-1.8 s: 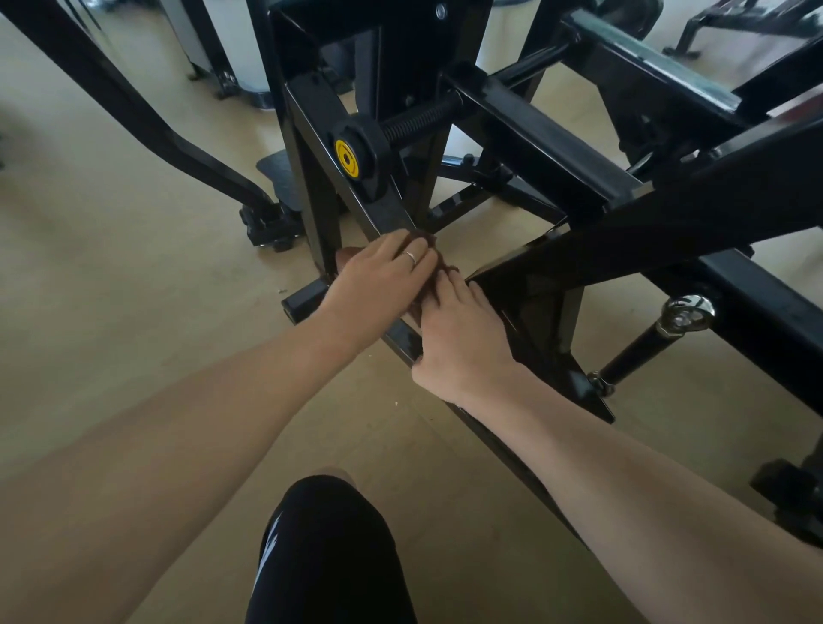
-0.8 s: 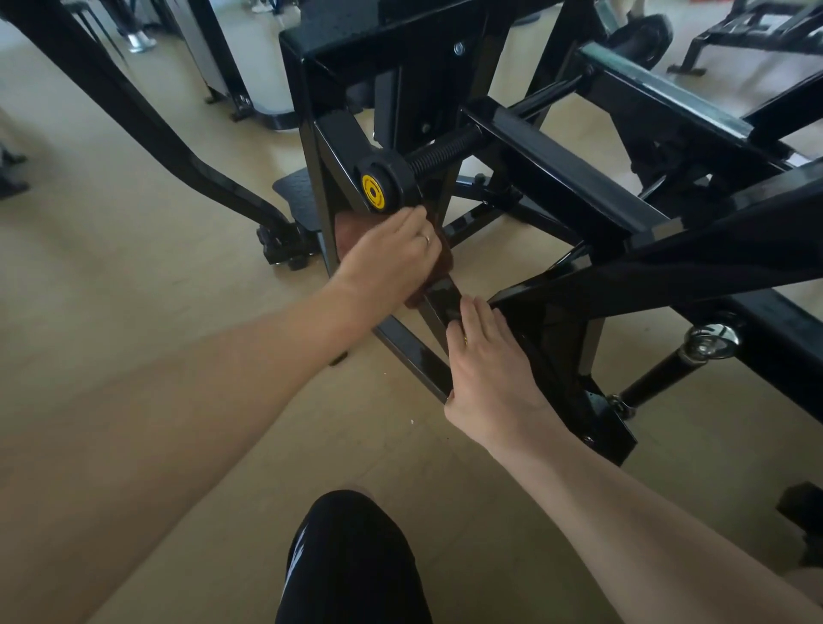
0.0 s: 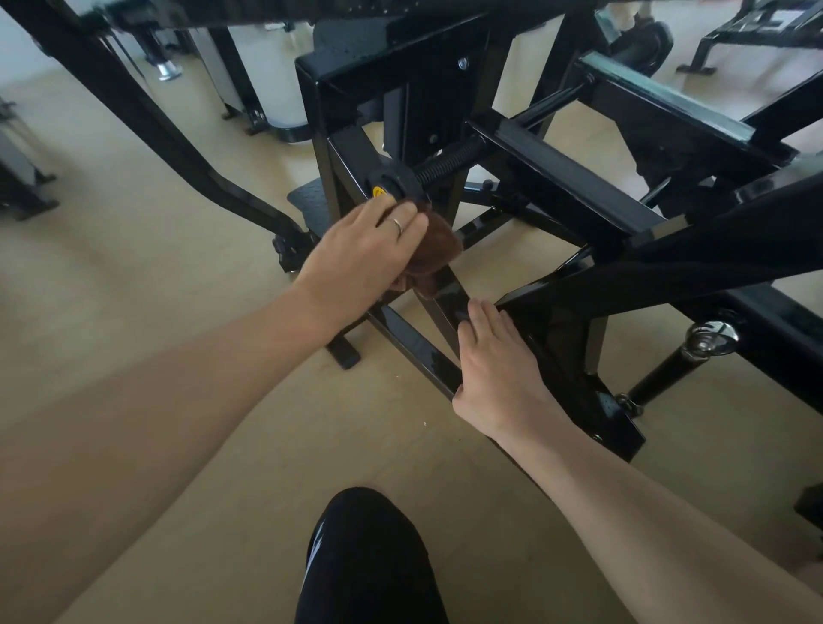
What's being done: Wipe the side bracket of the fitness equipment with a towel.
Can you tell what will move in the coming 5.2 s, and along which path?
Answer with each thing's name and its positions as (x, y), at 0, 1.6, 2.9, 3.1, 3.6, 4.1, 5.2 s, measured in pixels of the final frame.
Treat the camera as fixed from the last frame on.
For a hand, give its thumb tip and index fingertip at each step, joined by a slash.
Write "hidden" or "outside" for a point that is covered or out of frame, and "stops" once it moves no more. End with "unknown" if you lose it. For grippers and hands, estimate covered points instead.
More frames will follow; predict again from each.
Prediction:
brown towel: (424, 247) (458, 358) (647, 442) (652, 452) (641, 448) (695, 510) outside
left hand: (395, 266)/(416, 215) (448, 356)/(450, 331) (627, 451)/(645, 416) (636, 453)/(655, 423) (631, 462)/(652, 414) (690, 493)/(703, 468) outside
right hand: (451, 381)/(461, 311) (531, 518)/(516, 439) (669, 483)/(673, 429) (682, 494)/(680, 442) (711, 508)/(695, 444) (743, 551)/(699, 470) outside

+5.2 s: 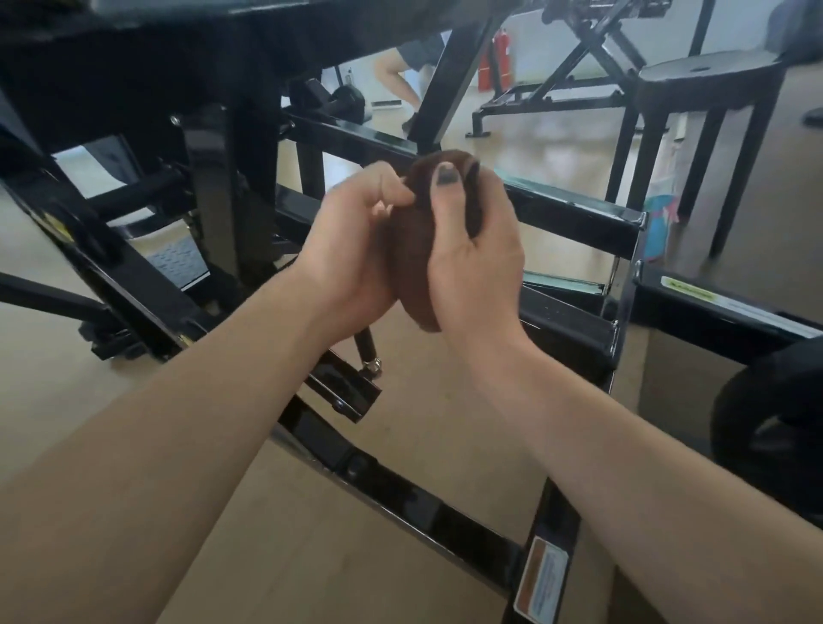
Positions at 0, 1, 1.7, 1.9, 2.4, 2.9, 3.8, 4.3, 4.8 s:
brown towel: (418, 242) (562, 330) (509, 300) (561, 331) (599, 286) (608, 266) (480, 175) (611, 218) (478, 170)
left hand: (421, 198)/(452, 209) (396, 298)/(392, 232) (417, 283)/(395, 238) (498, 266)/(491, 254) (498, 259)/(495, 279) (495, 265)/(496, 278) (504, 240)/(500, 277) (504, 243)/(500, 279) (497, 249)/(496, 283)
right hand: (443, 167)/(440, 161) (557, 296)/(564, 280) (509, 287)/(515, 281) (564, 306)/(568, 302) (587, 246)/(593, 252) (592, 240)/(609, 230) (484, 151)/(487, 149) (609, 185)/(620, 190) (479, 149)/(488, 156)

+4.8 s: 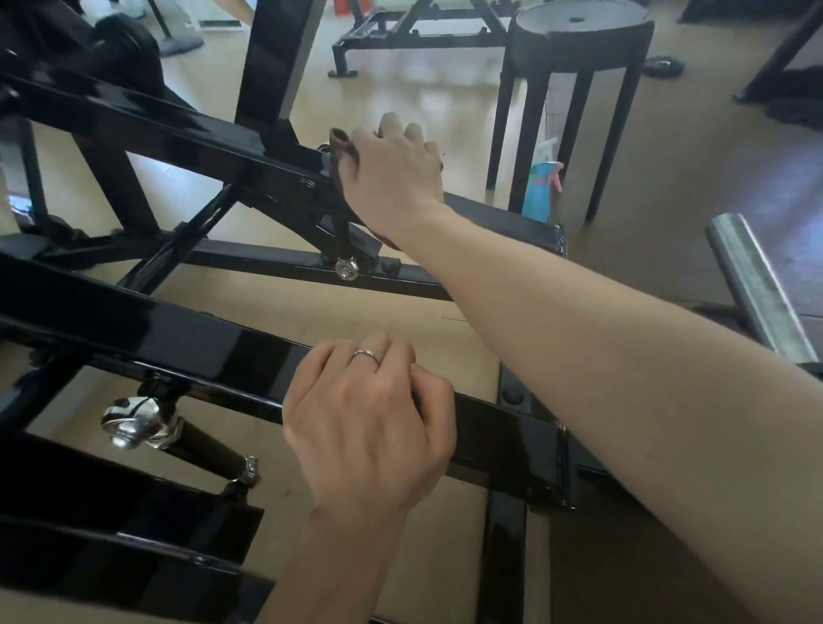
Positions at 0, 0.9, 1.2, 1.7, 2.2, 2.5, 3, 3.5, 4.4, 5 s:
brown towel: (350, 174) (398, 224) (467, 256) (448, 390) (357, 358) (362, 363) (338, 401) (372, 435) (205, 560) (141, 529)
left hand: (398, 352)/(401, 389) (398, 358)/(401, 394) (390, 357)/(395, 397) (375, 361)/(355, 342) (286, 394)/(238, 336) (292, 390)/(244, 332) (282, 401)/(249, 334) outside/(60, 548) (125, 609)/(93, 545) (84, 622)/(77, 546)
right hand: (346, 146)/(359, 150) (394, 252)/(390, 253) (478, 282)/(441, 257) (401, 333)/(399, 352) (302, 305)/(308, 325) (308, 308)/(315, 334) (298, 339)/(319, 336) (341, 434)/(385, 381) (208, 575)/(206, 543) (98, 575)/(123, 551)

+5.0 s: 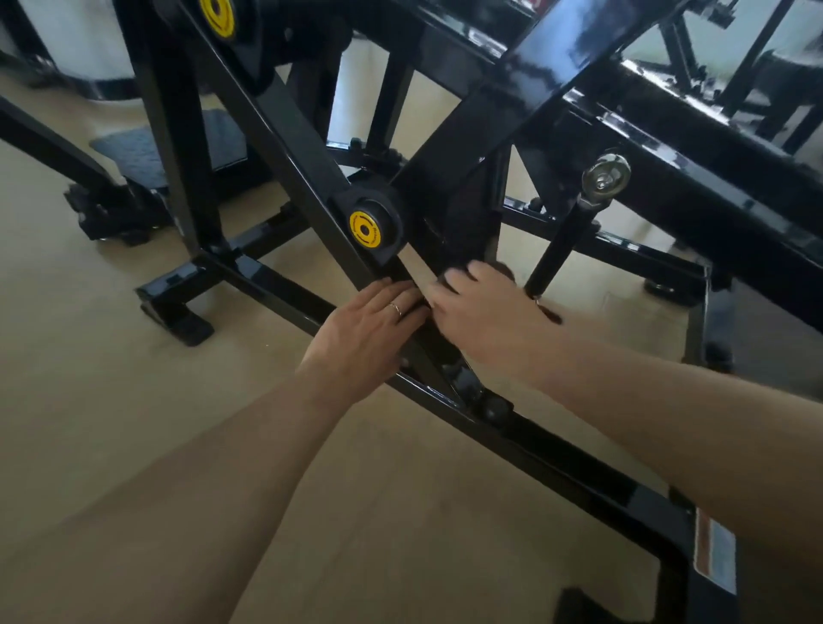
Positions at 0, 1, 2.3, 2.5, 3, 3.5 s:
brown towel: (489, 289) (489, 344) (424, 364) (382, 317) (390, 225) (370, 211)
left hand: (409, 349)/(433, 289) (395, 335)/(417, 288) (365, 315)/(386, 278) (349, 296)/(359, 271) (380, 269)/(342, 172) (361, 258)/(342, 172)
right hand: (455, 308)/(453, 309) (497, 357)/(489, 337) (427, 333)/(428, 321) (395, 279)/(396, 269) (407, 168)/(413, 157) (377, 191)/(383, 180)

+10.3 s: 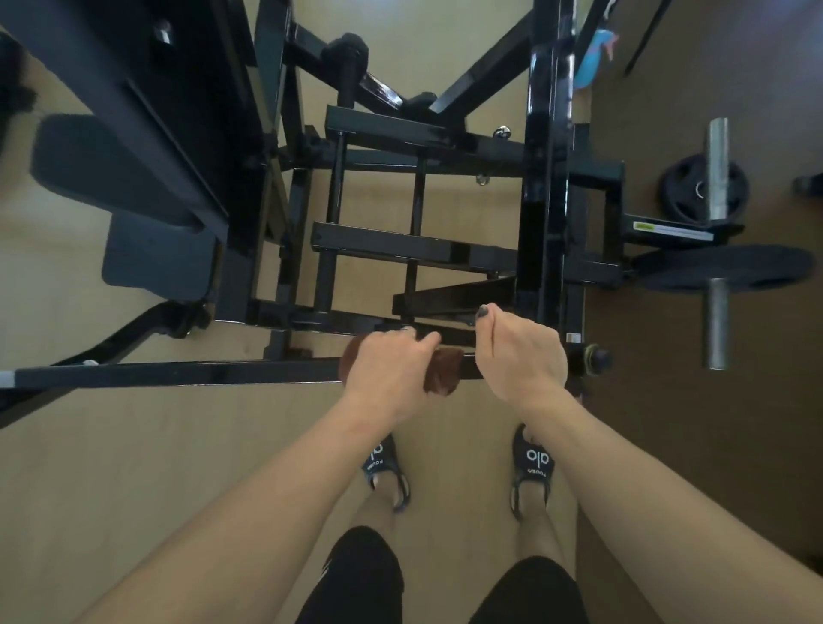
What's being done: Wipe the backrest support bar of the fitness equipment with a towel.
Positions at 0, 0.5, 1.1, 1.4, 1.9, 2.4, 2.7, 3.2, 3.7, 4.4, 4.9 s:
brown towel: (411, 364) (380, 365) (309, 370) (336, 367) (189, 367) (220, 368) (91, 377) (181, 370) (54, 374) (229, 361) (186, 310)
left hand: (434, 373)/(434, 336) (395, 381)/(393, 340) (333, 390)/(330, 348) (351, 382)/(351, 340) (217, 383)/(219, 354) (223, 384)/(228, 346) (89, 396)/(86, 367) (188, 386)/(194, 343) (80, 391)/(70, 363) (263, 377)/(271, 336) (194, 297)/(185, 280)
right hand: (485, 307)/(484, 334) (487, 308)/(493, 337) (375, 317)/(391, 355) (378, 316)/(389, 350) (378, 318)/(393, 357) (264, 334)/(290, 360) (267, 326)/(281, 372) (226, 337)/(245, 334) (192, 338)/(213, 380) (243, 304)/(239, 303) (183, 298)/(224, 277)

